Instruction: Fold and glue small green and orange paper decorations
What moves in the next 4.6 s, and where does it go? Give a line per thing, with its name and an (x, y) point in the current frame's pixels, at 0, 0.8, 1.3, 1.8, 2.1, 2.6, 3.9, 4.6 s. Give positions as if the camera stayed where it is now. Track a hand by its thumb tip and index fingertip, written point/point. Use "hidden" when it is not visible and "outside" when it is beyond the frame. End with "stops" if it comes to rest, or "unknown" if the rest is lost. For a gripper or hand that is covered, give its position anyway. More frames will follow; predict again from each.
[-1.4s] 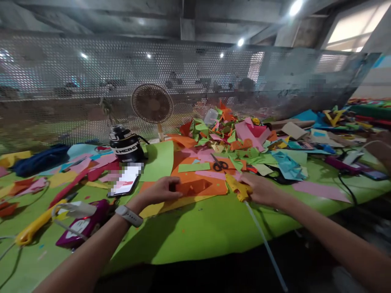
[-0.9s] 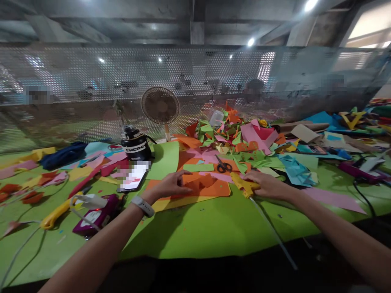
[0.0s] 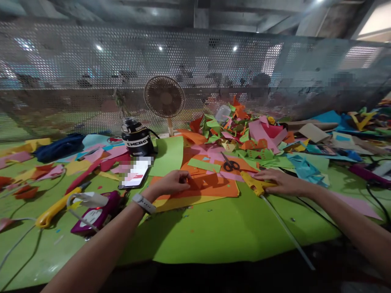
small folded orange paper: (200, 181) (193, 180) (188, 176) (184, 171) (187, 171) (192, 181) (185, 184) (185, 184)
left hand: (191, 188)/(191, 185) (189, 194)/(192, 187) (195, 188)/(188, 187) (196, 180)/(187, 176) (193, 184)/(186, 193) (185, 185)/(190, 180) (178, 165)/(178, 170) (169, 158)/(169, 169)
right hand: (265, 191)/(252, 180) (201, 168)/(201, 169) (200, 164)/(198, 158) (200, 163)/(196, 156) (186, 162)/(181, 163) (213, 175)/(204, 173) (201, 169)/(201, 171) (209, 155)/(216, 165)

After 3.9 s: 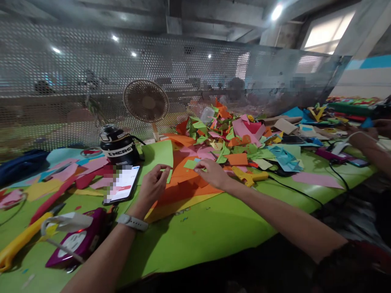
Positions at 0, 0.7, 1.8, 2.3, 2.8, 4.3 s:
small folded orange paper: (183, 187) (183, 187) (183, 187) (183, 187) (183, 187) (177, 180)
left hand: (170, 168)/(171, 173) (160, 161)/(161, 174) (113, 149)/(129, 166) (163, 165)/(162, 169) (170, 180)/(170, 185) (178, 194)/(172, 188)
right hand: (194, 169)/(194, 171) (201, 154)/(207, 163) (203, 150)/(208, 162) (210, 137)/(213, 146) (205, 167)/(197, 162) (202, 143)/(185, 157)

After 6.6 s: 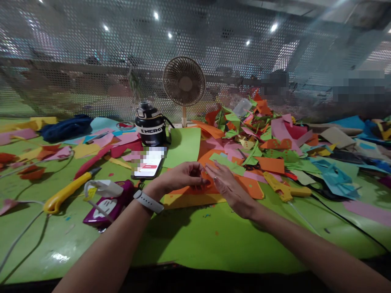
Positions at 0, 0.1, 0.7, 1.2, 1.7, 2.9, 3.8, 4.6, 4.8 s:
left hand: (210, 187)/(204, 177) (210, 185)/(204, 177) (211, 179)/(205, 177) stops
right hand: (213, 181)/(203, 168) (212, 182)/(203, 167) (217, 171)/(209, 166) (214, 174)/(212, 171) (213, 176)/(214, 176) (213, 175)/(215, 179) (215, 175)/(216, 178) stops

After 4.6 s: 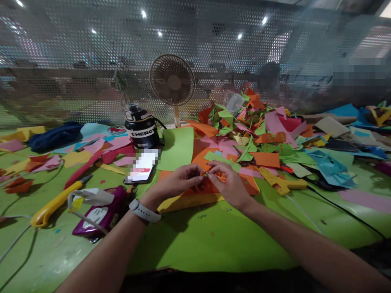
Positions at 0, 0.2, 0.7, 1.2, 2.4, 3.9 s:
small folded orange paper: (205, 177) (205, 177) (205, 175) (204, 175) (207, 167) (207, 167)
left hand: (206, 180)/(204, 181) (206, 179)/(204, 181) (205, 180)/(200, 181) (203, 173)/(199, 180) (206, 170)/(204, 173) (203, 166)/(200, 171)
right hand: (210, 174)/(211, 177) (210, 176)/(211, 178) (209, 171)/(208, 171) (209, 172)/(207, 170) (215, 164)/(213, 163) (221, 156)/(221, 155)

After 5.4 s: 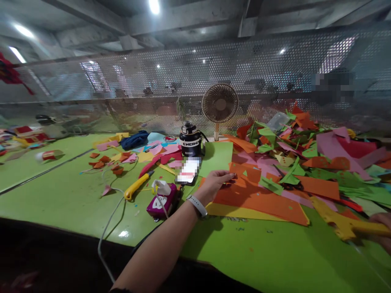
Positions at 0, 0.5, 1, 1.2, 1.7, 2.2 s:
yellow hot glue gun: (339, 223) (336, 201) (333, 182) (297, 171) (282, 175) (272, 184)

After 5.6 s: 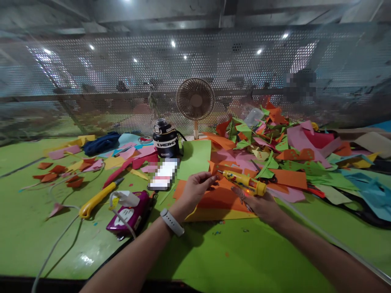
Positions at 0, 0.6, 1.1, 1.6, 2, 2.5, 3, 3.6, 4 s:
yellow hot glue gun: (246, 182) (246, 182) (247, 183) (244, 187) (268, 203) (312, 202) (306, 213) (298, 205) (295, 205)
small folded orange paper: (217, 170) (216, 170) (216, 170) (212, 165) (211, 168) (211, 168) (209, 168) (204, 161) (201, 160)
left hand: (219, 177)/(219, 179) (220, 177)/(219, 180) (218, 177)/(219, 179) (213, 171)/(211, 174) (210, 170)/(208, 172) (209, 172)/(206, 171) (206, 170)/(205, 170) (202, 166)/(200, 165) (201, 165)/(199, 164)
right hand: (240, 200)/(236, 191) (241, 197)/(231, 191) (243, 197)/(233, 192) (235, 192)/(237, 190) (264, 208)/(262, 199) (320, 216)/(308, 201) (320, 223)/(299, 206) (312, 217)/(290, 199) (297, 212)/(281, 193)

